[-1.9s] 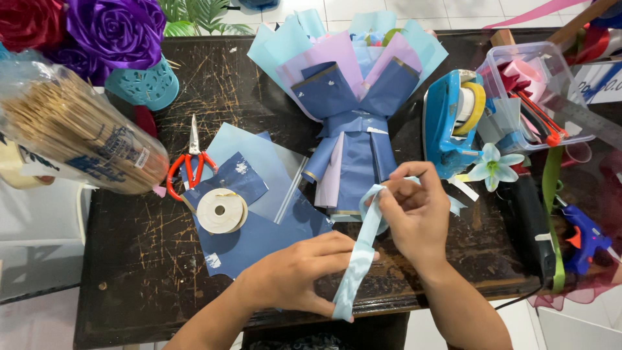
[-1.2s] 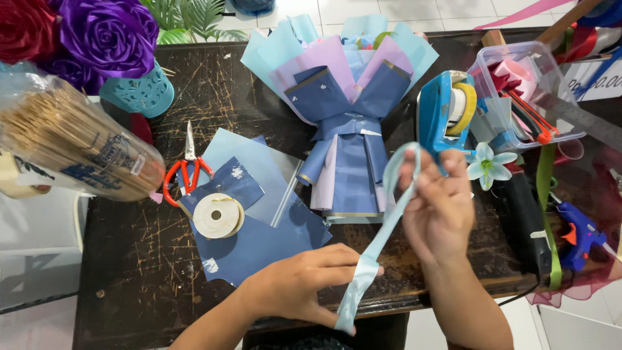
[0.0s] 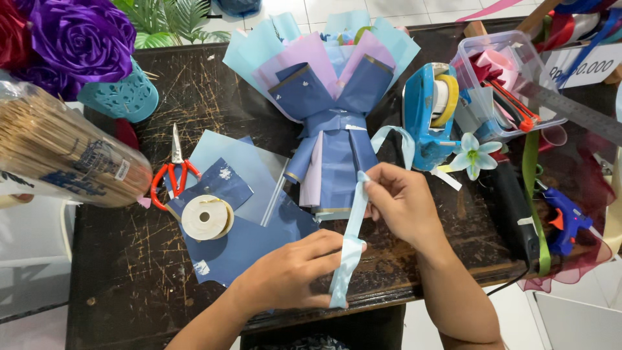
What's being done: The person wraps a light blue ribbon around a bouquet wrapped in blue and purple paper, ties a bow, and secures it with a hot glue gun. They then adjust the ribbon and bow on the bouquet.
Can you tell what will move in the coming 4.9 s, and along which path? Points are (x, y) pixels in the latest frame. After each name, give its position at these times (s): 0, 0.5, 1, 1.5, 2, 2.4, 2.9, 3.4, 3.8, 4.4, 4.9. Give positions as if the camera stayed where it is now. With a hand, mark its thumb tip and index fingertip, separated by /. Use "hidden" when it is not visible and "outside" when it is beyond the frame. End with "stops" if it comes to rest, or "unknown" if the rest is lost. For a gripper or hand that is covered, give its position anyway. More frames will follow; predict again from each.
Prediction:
light blue ribbon: (354, 231) (361, 240) (326, 249) (344, 257) (351, 258) (354, 248) (305, 216) (303, 230) (304, 230) (287, 231) (323, 280)
left hand: (348, 298)/(362, 253) (350, 312)/(366, 262) (326, 317)/(341, 243) (336, 334)/(358, 260) outside/(363, 268) (342, 337)/(362, 266) (304, 233)/(275, 214) (316, 250)/(303, 228) (314, 234)/(298, 215) (317, 270)/(295, 184) outside/(355, 254)
right hand: (366, 183)/(362, 195) (412, 154)/(422, 132) (373, 220)/(365, 252) (366, 194)/(364, 199) (363, 160)/(379, 147) (385, 131)/(397, 102) (410, 318)/(391, 291) (340, 241)/(315, 210) (325, 265)/(314, 265) (314, 299)/(309, 290) (372, 235)/(379, 243)

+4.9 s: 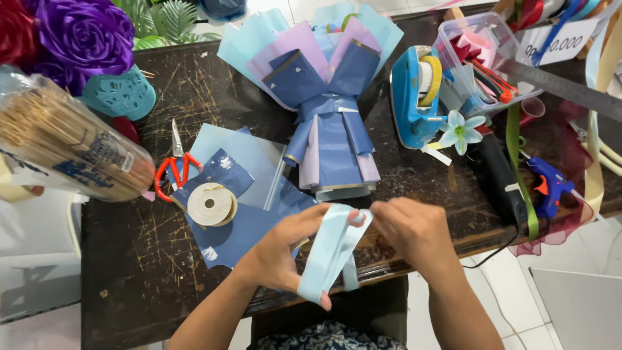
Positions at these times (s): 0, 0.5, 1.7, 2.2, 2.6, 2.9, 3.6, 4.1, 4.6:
light blue ribbon: (328, 251) (353, 237) (299, 192) (298, 197) (302, 200) (315, 190) (311, 190) (315, 181) (312, 184)
left hand: (327, 310)/(357, 220) (348, 313)/(373, 229) (271, 196)/(303, 162) (313, 200)/(301, 170) (318, 200)/(309, 180) (338, 217)/(312, 180) (307, 203)/(320, 180) (316, 207)/(316, 181) (313, 204)/(317, 175)
right hand: (371, 210)/(378, 217) (373, 178)/(369, 173) (302, 228)/(307, 231) (339, 222)/(334, 218) (330, 212)/(313, 202) (314, 236)/(329, 197) (305, 224)/(300, 220) (320, 220)/(314, 222) (305, 221)/(293, 214)

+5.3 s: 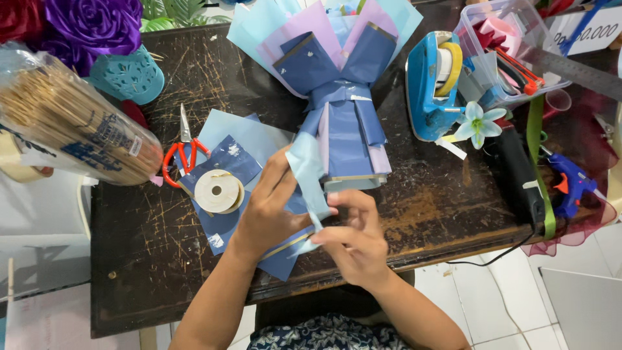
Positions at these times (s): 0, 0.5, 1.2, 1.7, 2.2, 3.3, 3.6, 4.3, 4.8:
light blue ribbon: (310, 185) (321, 201) (320, 196) (319, 188) (316, 190) (319, 190) (320, 191) (326, 214) (319, 191)
left hand: (336, 200)/(312, 156) (348, 221)/(329, 180) (344, 212)/(327, 173) (332, 194)/(323, 174) (330, 195)/(325, 169) (329, 201)/(323, 166) (320, 192)/(315, 160) (337, 261)/(335, 183) (333, 207)/(327, 167)
right hand: (316, 235)/(313, 243) (353, 192)/(339, 194) (338, 180)/(327, 185) (332, 182)/(340, 170) (332, 205)/(322, 201) (342, 212)/(325, 211) (345, 220)/(345, 196) (373, 193)/(383, 193) (336, 213)/(321, 192)

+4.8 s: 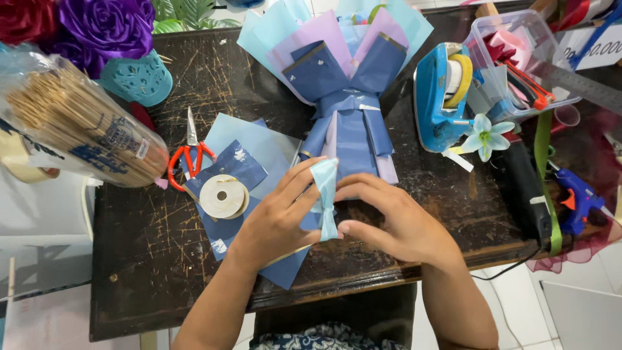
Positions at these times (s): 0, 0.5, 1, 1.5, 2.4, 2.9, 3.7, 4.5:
light blue ribbon: (327, 201) (319, 200) (317, 189) (316, 186) (315, 189) stops
left hand: (340, 217)/(336, 177) (341, 222)/(325, 170) (329, 206)/(318, 161) (333, 212)/(312, 168) (334, 218)/(322, 166) (327, 211)/(325, 168) (333, 215)/(323, 169) (335, 215)/(325, 168)
right hand: (343, 224)/(329, 202) (328, 208)/(327, 208) (336, 200)/(325, 195) (331, 194)/(334, 196) (324, 194)/(321, 194) (326, 197)/(323, 202) (328, 193)/(317, 193) (331, 197)/(318, 194)

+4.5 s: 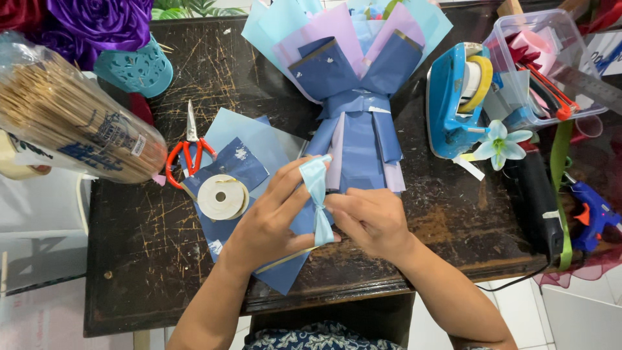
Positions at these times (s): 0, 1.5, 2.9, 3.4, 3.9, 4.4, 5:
light blue ribbon: (318, 202) (321, 207) (332, 212) (336, 214) (339, 212) (328, 213) (316, 199)
left hand: (338, 225)/(330, 177) (346, 227)/(335, 186) (353, 223)/(337, 215) (349, 224)/(333, 215) (348, 229)/(334, 220) (338, 221)/(322, 213) (328, 205)/(322, 201)
right hand: (334, 205)/(321, 202) (328, 211)/(324, 209) (337, 185)/(343, 186) (355, 178)/(359, 186) (372, 170)/(376, 177) (342, 186)/(343, 178) (332, 198)/(339, 179)

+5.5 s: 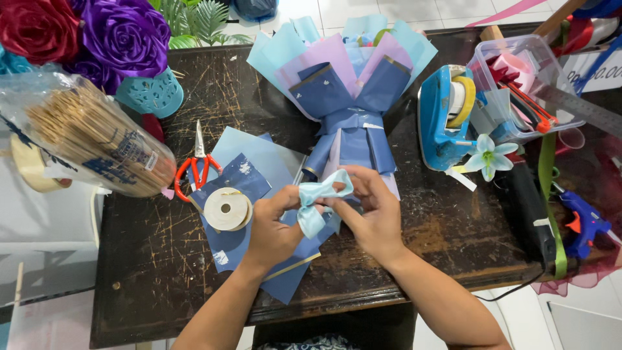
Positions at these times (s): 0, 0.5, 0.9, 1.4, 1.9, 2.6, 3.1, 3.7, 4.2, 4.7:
light blue ribbon: (313, 201) (305, 195) (294, 189) (301, 189) (308, 194) (321, 193) (318, 214) (327, 219) (328, 217) (329, 213)
left hand: (323, 208)/(319, 199) (311, 198)/(310, 193) (304, 186)/(301, 180) (318, 198)/(308, 176) (326, 206)/(315, 178) (316, 214)/(306, 196) (305, 219)/(300, 218) (304, 220)/(298, 201) (300, 221)/(301, 211) (297, 224)/(303, 218)
right hand: (328, 201)/(341, 165) (367, 178)/(354, 158) (356, 192)/(351, 168) (317, 214)/(310, 209) (324, 226)/(304, 216) (339, 198)/(336, 193) (342, 206)/(340, 199) (350, 221)/(348, 230) (350, 213)/(357, 226) (354, 206)/(360, 223)

